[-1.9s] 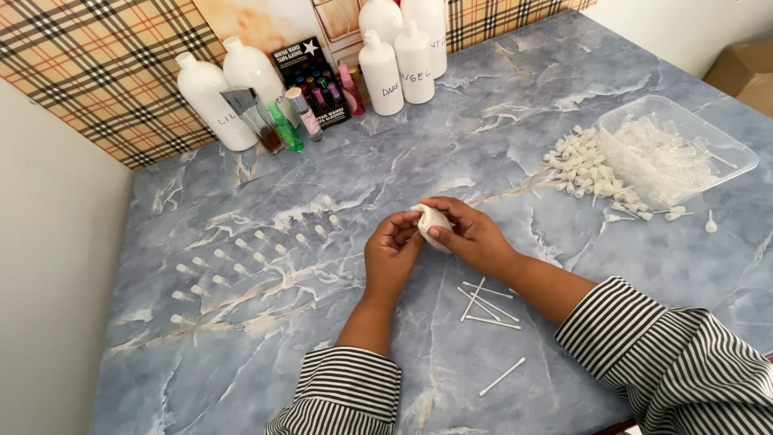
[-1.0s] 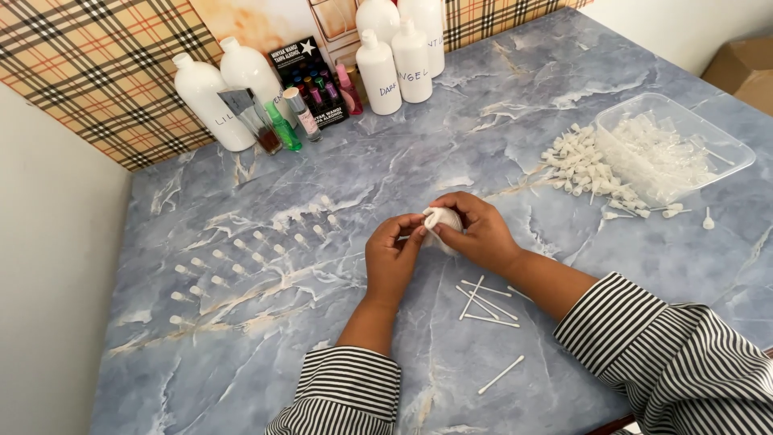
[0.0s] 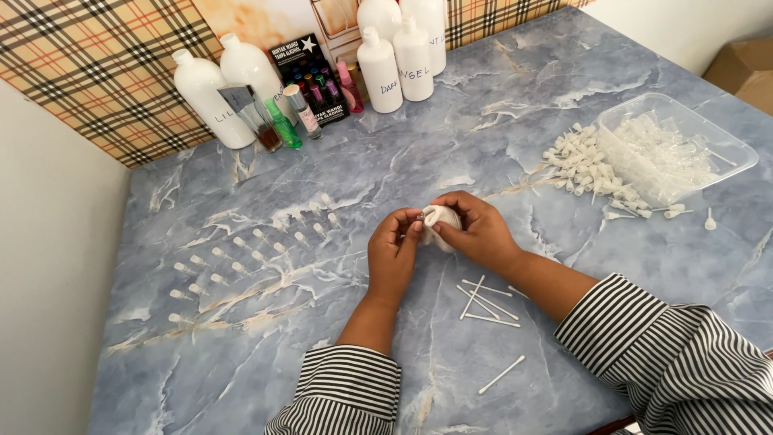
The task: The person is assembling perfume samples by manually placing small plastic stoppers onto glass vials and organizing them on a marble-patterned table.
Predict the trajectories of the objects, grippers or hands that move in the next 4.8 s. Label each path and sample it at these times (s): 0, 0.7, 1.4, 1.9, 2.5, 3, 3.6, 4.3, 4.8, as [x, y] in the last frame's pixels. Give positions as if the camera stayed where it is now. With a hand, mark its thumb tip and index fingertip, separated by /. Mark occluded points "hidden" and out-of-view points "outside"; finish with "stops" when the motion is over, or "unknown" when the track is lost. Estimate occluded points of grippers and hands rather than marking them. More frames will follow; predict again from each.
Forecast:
white cloth: [440, 225] [439, 230] [421, 350] [431, 347] stops
white cotton swab: [478, 302] [478, 302] hidden hidden hidden hidden hidden [440, 213] [435, 220]
white cotton swab: [493, 320] [493, 320] [499, 320] [504, 320] [527, 332] stops
right hand: [436, 223]/[434, 201] [434, 222]/[435, 200] [429, 355]/[402, 353] [458, 307]/[447, 294] [467, 293]/[456, 292] [469, 294]/[447, 293] [444, 268]/[437, 261] [447, 209]/[449, 203] [445, 215]/[445, 217]

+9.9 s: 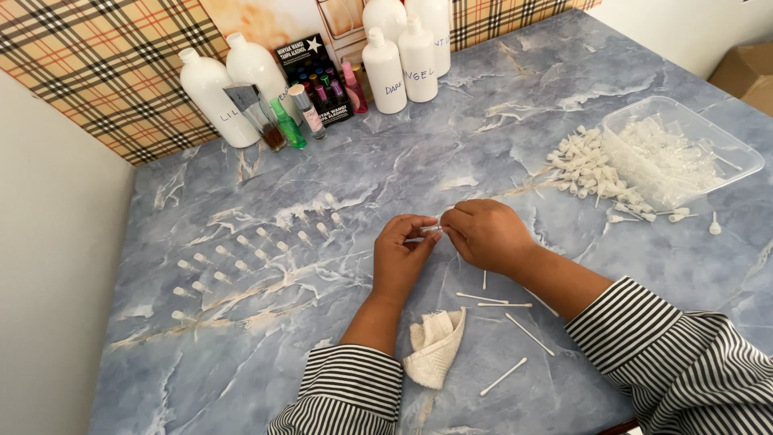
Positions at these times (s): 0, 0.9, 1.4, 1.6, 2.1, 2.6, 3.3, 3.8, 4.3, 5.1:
white cotton swab: [440, 227] [439, 228] [439, 228] [440, 231] [451, 216] [437, 255] [436, 254] [435, 261] [433, 270] [438, 272]
right hand: [446, 225]/[452, 227] [446, 226]/[451, 227] [446, 227]/[452, 227] [447, 228]/[452, 230] [457, 213]/[456, 216] [440, 253]/[439, 251] [437, 254]/[441, 251] [439, 263]/[439, 258] [440, 272]/[443, 267] [439, 240]/[437, 237]

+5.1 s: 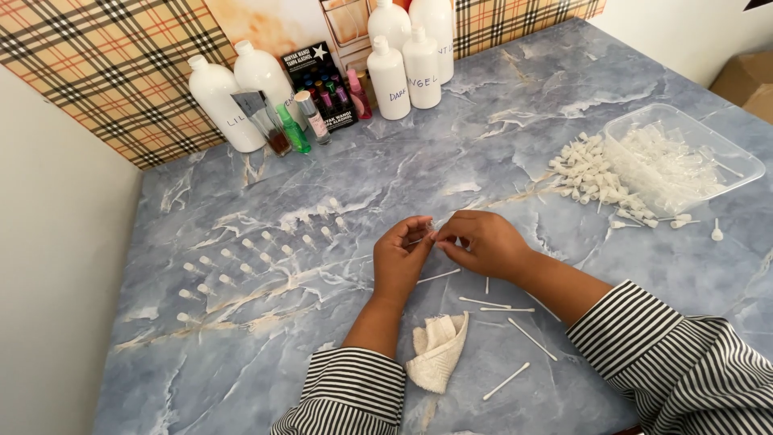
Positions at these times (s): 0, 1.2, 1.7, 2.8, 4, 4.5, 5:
left hand: [436, 234]/[430, 220] [440, 236]/[434, 225] [438, 236]/[433, 219] [436, 251]/[433, 230] [409, 250]/[427, 220] [406, 227]/[409, 203] [468, 223]/[477, 204]
right hand: [442, 244]/[439, 241] [444, 234]/[440, 222] [444, 234]/[440, 219] [444, 245]/[438, 236] [456, 235]/[441, 228] [479, 194]/[469, 177] [573, 161]/[570, 151]

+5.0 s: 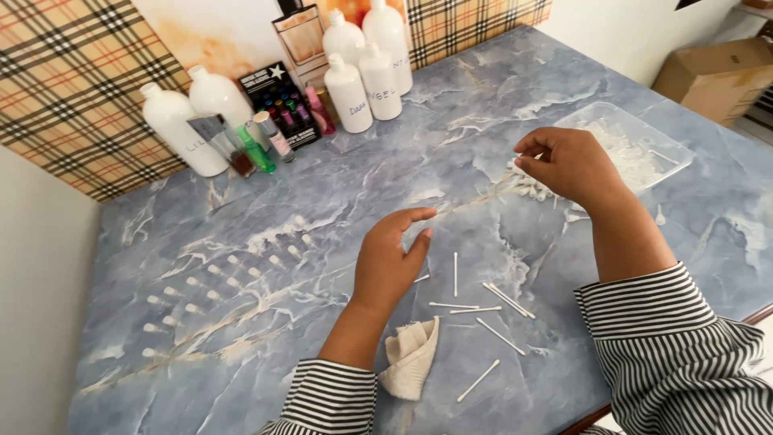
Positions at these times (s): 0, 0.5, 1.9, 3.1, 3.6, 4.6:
white cloth: [409, 359] [409, 359] [409, 359] [409, 359] [409, 359] [397, 371]
white plastic stopper: hidden hidden [518, 180] [397, 233] [393, 244] [382, 242]
left hand: [428, 231]/[435, 212] [512, 200]/[517, 186] [516, 182]/[514, 180] [392, 240]/[390, 226] [390, 250]/[388, 238] [381, 247]/[379, 235]
right hand: [523, 163]/[521, 154] [546, 179]/[540, 174] [533, 181]/[530, 178] [409, 230]/[408, 226] [404, 242]/[404, 237] [417, 364]/[402, 359]

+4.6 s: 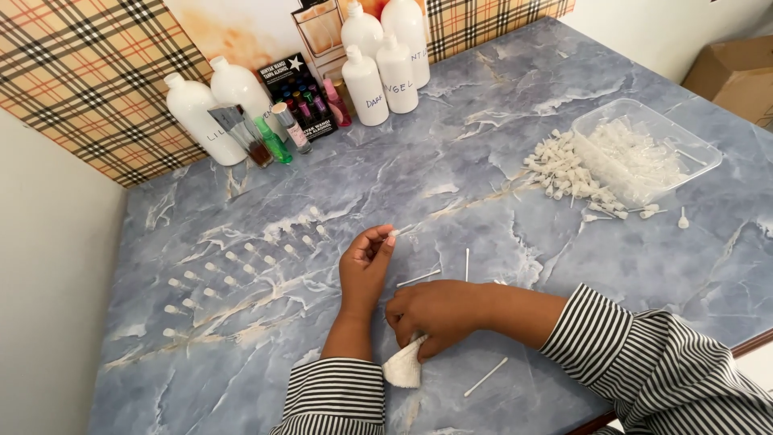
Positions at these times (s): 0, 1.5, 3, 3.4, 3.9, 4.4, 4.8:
white cloth: [405, 362] [456, 227] [463, 254] [470, 262] [460, 259] [458, 253] [455, 253]
white plastic stopper: [394, 234] [399, 237] [427, 255] [427, 255] [421, 247] [417, 244] [414, 245]
left hand: [392, 239]/[391, 228] [402, 241]/[398, 230] [430, 262]/[427, 251] [430, 261]/[427, 251] [425, 253]/[421, 245] [418, 249]/[413, 241] [416, 249]/[412, 239]
right hand: [424, 356]/[410, 350] [452, 218]/[444, 192] [462, 233]/[445, 233] [453, 241]/[440, 234] [435, 247]/[425, 237] [437, 240]/[426, 227] [434, 240]/[424, 227]

